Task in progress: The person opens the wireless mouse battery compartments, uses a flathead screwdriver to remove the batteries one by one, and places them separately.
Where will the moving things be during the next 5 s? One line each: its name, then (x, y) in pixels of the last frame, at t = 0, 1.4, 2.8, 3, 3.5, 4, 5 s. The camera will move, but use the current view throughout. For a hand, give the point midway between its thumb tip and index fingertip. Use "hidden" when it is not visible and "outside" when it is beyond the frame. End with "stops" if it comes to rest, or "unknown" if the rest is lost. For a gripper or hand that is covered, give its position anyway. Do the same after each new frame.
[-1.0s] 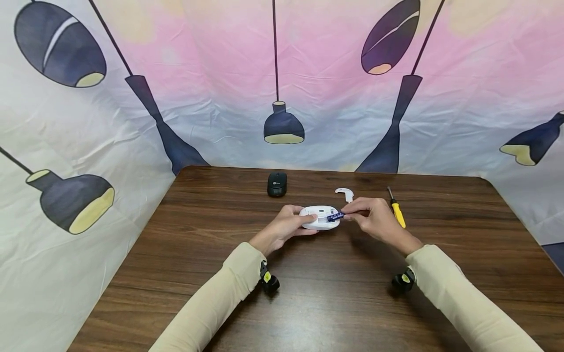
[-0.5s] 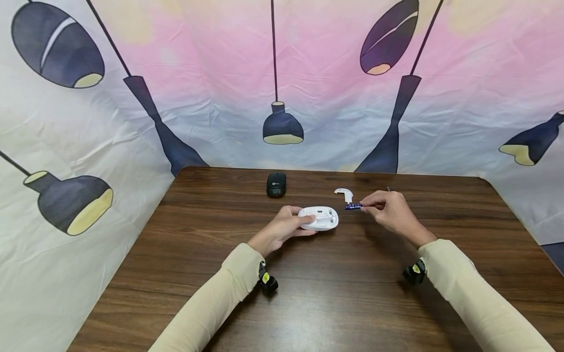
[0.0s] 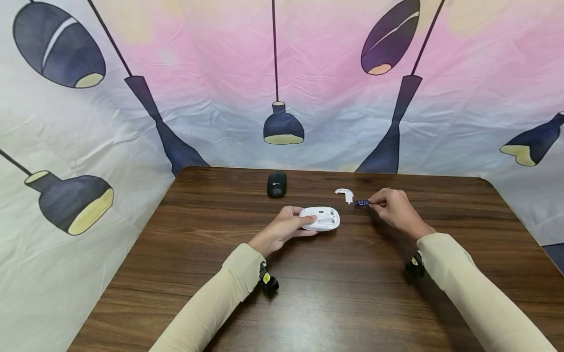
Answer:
white wireless mouse: (320, 218) (323, 218) (331, 211) stops
blue AA battery: (362, 203) (372, 199) stops
left hand: (309, 217) (312, 217) (321, 208) (320, 207) (316, 203) (313, 201) (262, 195)
right hand: (364, 204) (372, 201) (370, 199) (367, 199) (364, 199) (350, 196) (277, 208)

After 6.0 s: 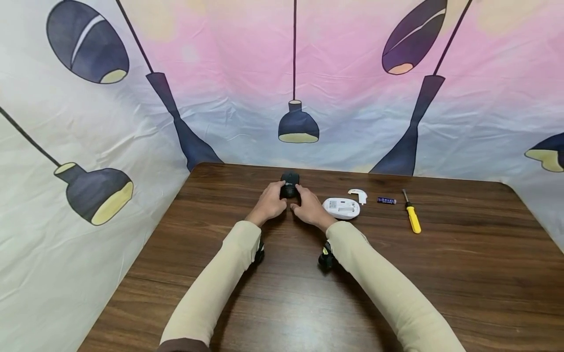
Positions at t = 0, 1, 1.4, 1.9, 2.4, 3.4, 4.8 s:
black wireless mouse: (290, 186) (290, 202) (293, 212) (299, 224) (309, 233) (335, 244) (342, 243)
left hand: (278, 189) (279, 206) (281, 215) (287, 227) (296, 236) (321, 247) (331, 245)
right hand: (286, 194) (286, 208) (290, 216) (297, 227) (307, 236) (332, 245) (336, 245)

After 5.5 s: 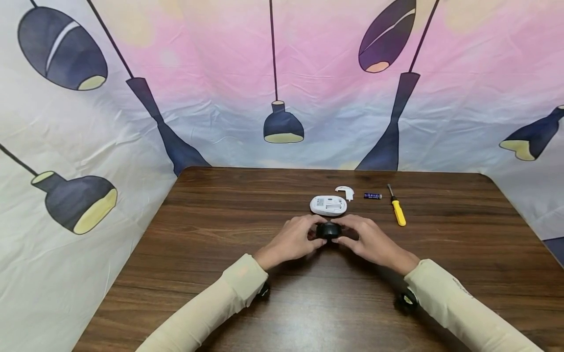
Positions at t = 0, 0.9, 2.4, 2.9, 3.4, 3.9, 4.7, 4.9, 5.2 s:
black battery cover: hidden hidden (332, 221) (332, 219) (332, 220) (332, 217) (337, 207) (341, 205) (353, 210)
left hand: (320, 232) (322, 220) (321, 217) (322, 228) (321, 230) (320, 231) (321, 232) (321, 231) (317, 229)
right hand: (326, 232) (325, 221) (323, 222) (323, 221) (324, 221) (326, 219) (334, 207) (338, 205) (349, 211)

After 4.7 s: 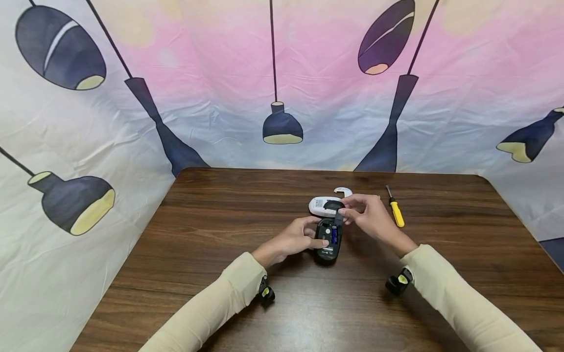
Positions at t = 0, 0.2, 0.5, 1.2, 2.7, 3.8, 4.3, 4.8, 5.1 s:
black wireless mouse: (328, 239) (328, 240) (323, 239) (322, 237) (321, 231) (318, 227) (317, 225) stops
black battery cover: (336, 208) (340, 206) (351, 211) (355, 221) stops
yellow-handled screwdriver: (395, 207) (395, 207) (395, 207) (395, 207) (395, 207) (390, 207) (392, 207) (395, 203) (398, 195)
blue AA battery: (334, 236) (334, 236) (330, 234) (330, 233) (329, 229) (326, 226) stops
left hand: (320, 233) (320, 232) (316, 230) (316, 227) (316, 229) (314, 230) (313, 226) (311, 224) (310, 222)
right hand: (333, 208) (337, 206) (348, 212) (352, 219) (355, 210) (388, 219) (390, 222) (397, 218) (405, 209)

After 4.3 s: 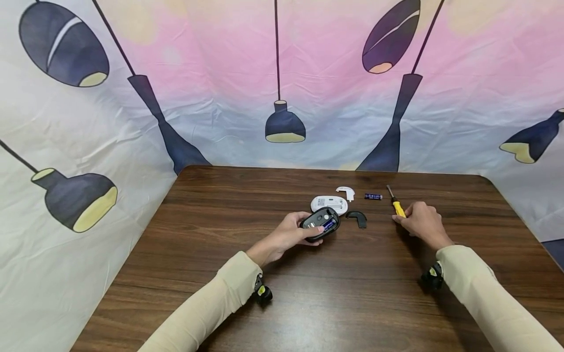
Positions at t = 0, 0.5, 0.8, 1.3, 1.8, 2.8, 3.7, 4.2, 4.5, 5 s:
yellow-handled screwdriver: (397, 206) (400, 202) (404, 194) (394, 189) (385, 188) (366, 195) (356, 204) (352, 208) (352, 209) (357, 209)
left hand: (315, 226) (314, 223) (312, 221) (311, 218) (308, 214) stops
right hand: (392, 222) (400, 218) (407, 209) (402, 198) (394, 195) (374, 193) (362, 201) (356, 205) (354, 208) (366, 207)

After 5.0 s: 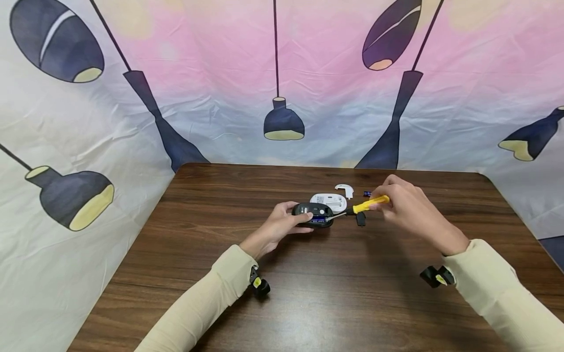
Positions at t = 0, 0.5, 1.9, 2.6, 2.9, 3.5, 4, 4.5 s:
yellow-handled screwdriver: (358, 208) (363, 211) (362, 221) (363, 220) (360, 222) (358, 223) (364, 217) (381, 197)
right hand: (365, 206) (371, 208) (368, 222) (369, 220) (366, 223) (363, 227) (369, 220) (388, 205)

